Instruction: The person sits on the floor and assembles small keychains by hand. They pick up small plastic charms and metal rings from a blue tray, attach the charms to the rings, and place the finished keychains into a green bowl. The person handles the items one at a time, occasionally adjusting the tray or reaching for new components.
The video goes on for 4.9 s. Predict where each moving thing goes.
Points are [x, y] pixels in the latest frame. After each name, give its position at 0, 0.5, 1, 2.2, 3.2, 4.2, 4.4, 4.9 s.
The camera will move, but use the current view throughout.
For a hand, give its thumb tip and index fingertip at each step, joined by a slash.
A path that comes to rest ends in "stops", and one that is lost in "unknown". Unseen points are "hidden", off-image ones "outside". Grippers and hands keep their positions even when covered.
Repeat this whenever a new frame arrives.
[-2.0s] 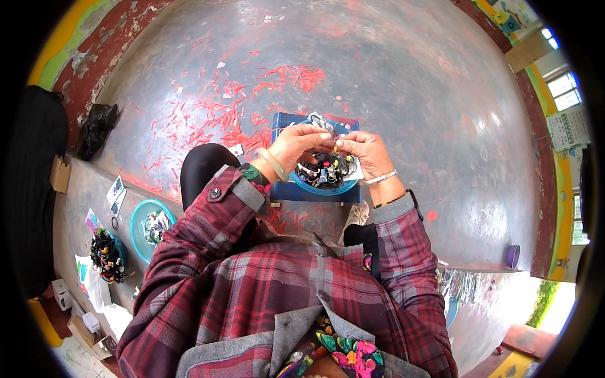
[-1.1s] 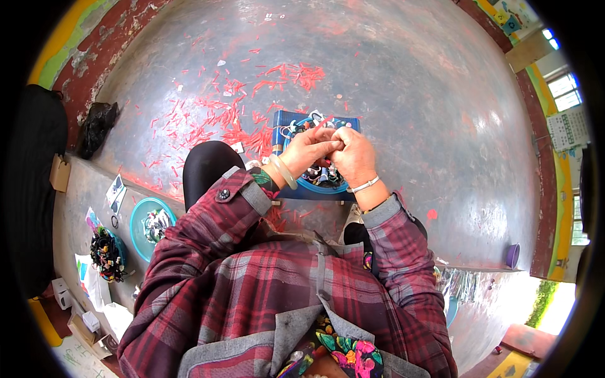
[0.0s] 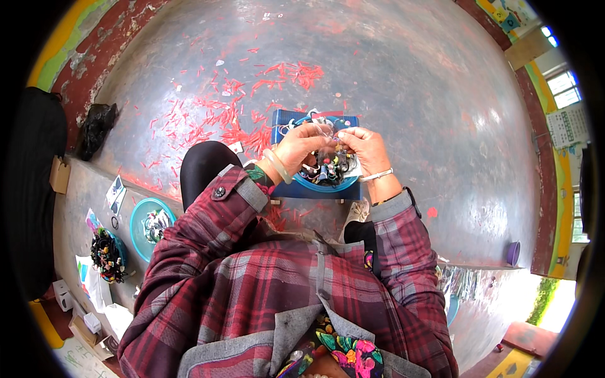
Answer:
left hand: [327, 139]/[331, 129] [324, 136]/[331, 137] [326, 137]/[331, 136] [319, 140]/[318, 135] [321, 131]/[322, 132] [325, 133]/[330, 131] [325, 134]/[331, 131] [317, 128]/[322, 123]

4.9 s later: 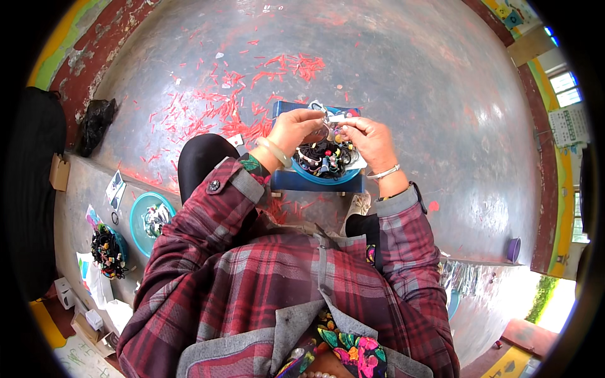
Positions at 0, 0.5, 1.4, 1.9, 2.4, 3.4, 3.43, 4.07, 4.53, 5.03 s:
small clear plastic bag: [332, 127] [328, 124] [316, 115] [316, 114] [314, 115] [327, 136] stops
thin pale elastic loop with charm: hidden hidden hidden [313, 144] [343, 118] [332, 132] stops
red adhesive backing strip: hidden hidden [313, 101] [313, 101] [312, 101] [323, 129] [323, 129] [326, 130] stops
left hand: [319, 119]/[323, 114] [324, 121]/[328, 120] [306, 107]/[310, 108] [305, 106]/[309, 107] [303, 107]/[307, 109] [323, 135]/[321, 134] stops
right hand: [347, 129]/[341, 123] [333, 139]/[329, 133] [317, 160]/[320, 155] [321, 149]/[324, 147] [353, 121]/[349, 123] [340, 134]/[341, 129] [340, 134]/[341, 130] [339, 138]/[338, 134] [336, 142]/[338, 137] [340, 140]/[336, 128]

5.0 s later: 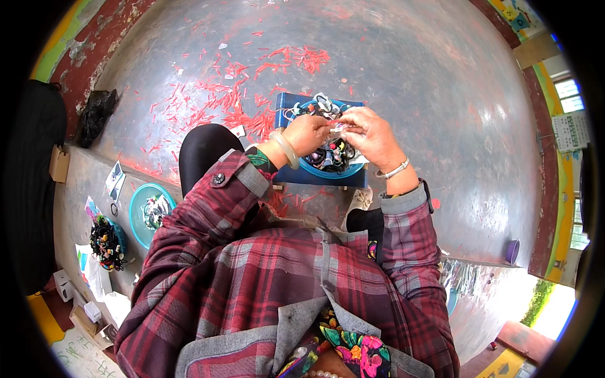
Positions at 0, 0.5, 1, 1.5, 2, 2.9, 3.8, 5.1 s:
left hand: [327, 129]/[328, 127] [333, 132]/[334, 130] [337, 134]/[339, 131] [329, 117]/[338, 119] [331, 120]/[341, 120] [330, 120]/[342, 121] [329, 112]/[337, 113] [317, 100]/[325, 101]
right hand: [345, 134]/[341, 122] [347, 131]/[347, 128] [346, 131]/[345, 126] [362, 122]/[353, 110] [355, 128]/[347, 123] [354, 133]/[343, 125] [354, 114]/[347, 115] [340, 123]/[339, 123]

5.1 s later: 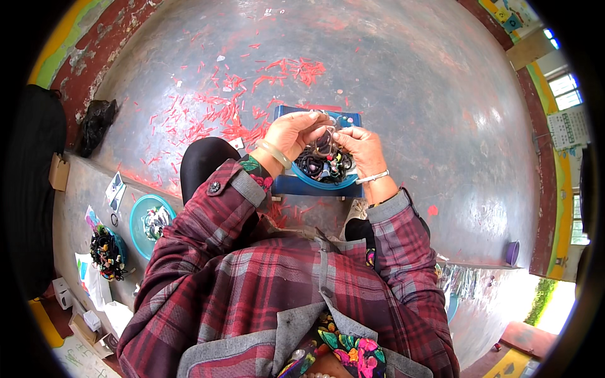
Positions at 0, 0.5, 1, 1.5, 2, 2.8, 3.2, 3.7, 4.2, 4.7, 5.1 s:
left hand: [313, 114]/[322, 114] [311, 112]/[321, 114] [324, 125]/[333, 125] [325, 127]/[336, 125] [323, 123]/[335, 123] [331, 139]/[335, 131] [330, 140]/[336, 134] [329, 141]/[336, 136] [330, 142]/[335, 137] [330, 140]/[338, 132] [332, 143]/[337, 137]
right hand: [336, 135]/[335, 135] [338, 132]/[334, 136] [338, 131]/[339, 124] [347, 128]/[352, 116] [353, 121]/[348, 126] [338, 135]/[339, 127] [336, 136]/[339, 134] [337, 137]/[340, 134] [338, 138]/[340, 137] [336, 137]/[341, 131] [337, 137]/[341, 137]

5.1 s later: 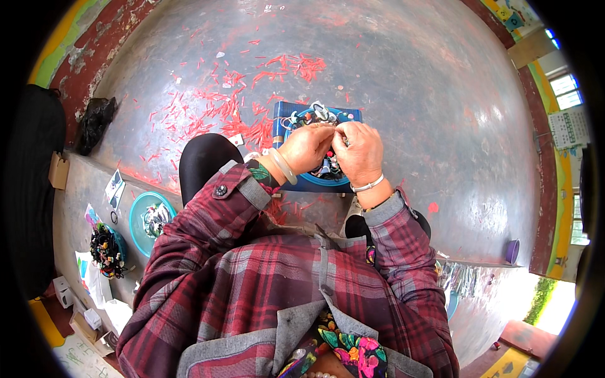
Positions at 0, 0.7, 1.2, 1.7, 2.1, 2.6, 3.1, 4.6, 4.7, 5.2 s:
small clear plastic bag: [334, 134] [331, 134] [317, 128] [318, 133] [324, 134] [319, 134] [322, 134] [333, 137] stops
thin pale elastic loop with charm: hidden [329, 138] [316, 133] [317, 137] [324, 137] [318, 138] [321, 137] [334, 140] stops
red adhesive backing strip: hidden [346, 126] [390, 125] hidden hidden hidden hidden hidden hidden hidden
left hand: [332, 139]/[338, 133] [327, 127]/[335, 127] [311, 115]/[324, 115] [315, 118]/[326, 121] [318, 120]/[330, 123] [315, 121]/[328, 125] [318, 120]/[330, 126] [328, 122]/[335, 122] stops
right hand: [338, 132]/[342, 132] [356, 123]/[355, 121] [400, 122]/[398, 122] [417, 150]/[418, 150] [425, 145]/[425, 137] [444, 136]/[433, 138] [446, 134]/[439, 136] [347, 126]/[345, 124] stops

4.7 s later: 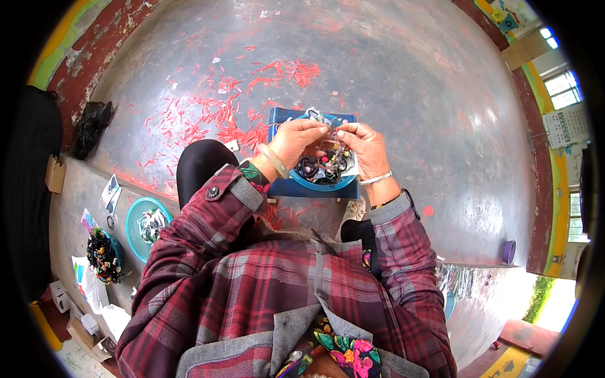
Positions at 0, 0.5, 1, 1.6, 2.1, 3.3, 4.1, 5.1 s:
small clear plastic bag: [327, 144] [330, 143] [331, 145] [330, 143] [332, 145] [331, 148] [221, 105] hidden
thin pale elastic loop with charm: [328, 146] [331, 147] [331, 147] [330, 146] [332, 148] [331, 151] [224, 104] hidden
left hand: [323, 128]/[330, 129] [321, 126]/[330, 128] [319, 127]/[331, 127] [320, 128]/[325, 130] [323, 128]/[331, 131] [324, 131]/[326, 136] [187, 97]/[197, 97] [132, 167]/[132, 167]
right hand: [341, 133]/[339, 130] [345, 134]/[339, 129] [345, 136]/[338, 133] [345, 129]/[339, 122] [341, 132]/[337, 134] [343, 131]/[339, 137] [357, 124]/[355, 131] [366, 122]/[363, 129]

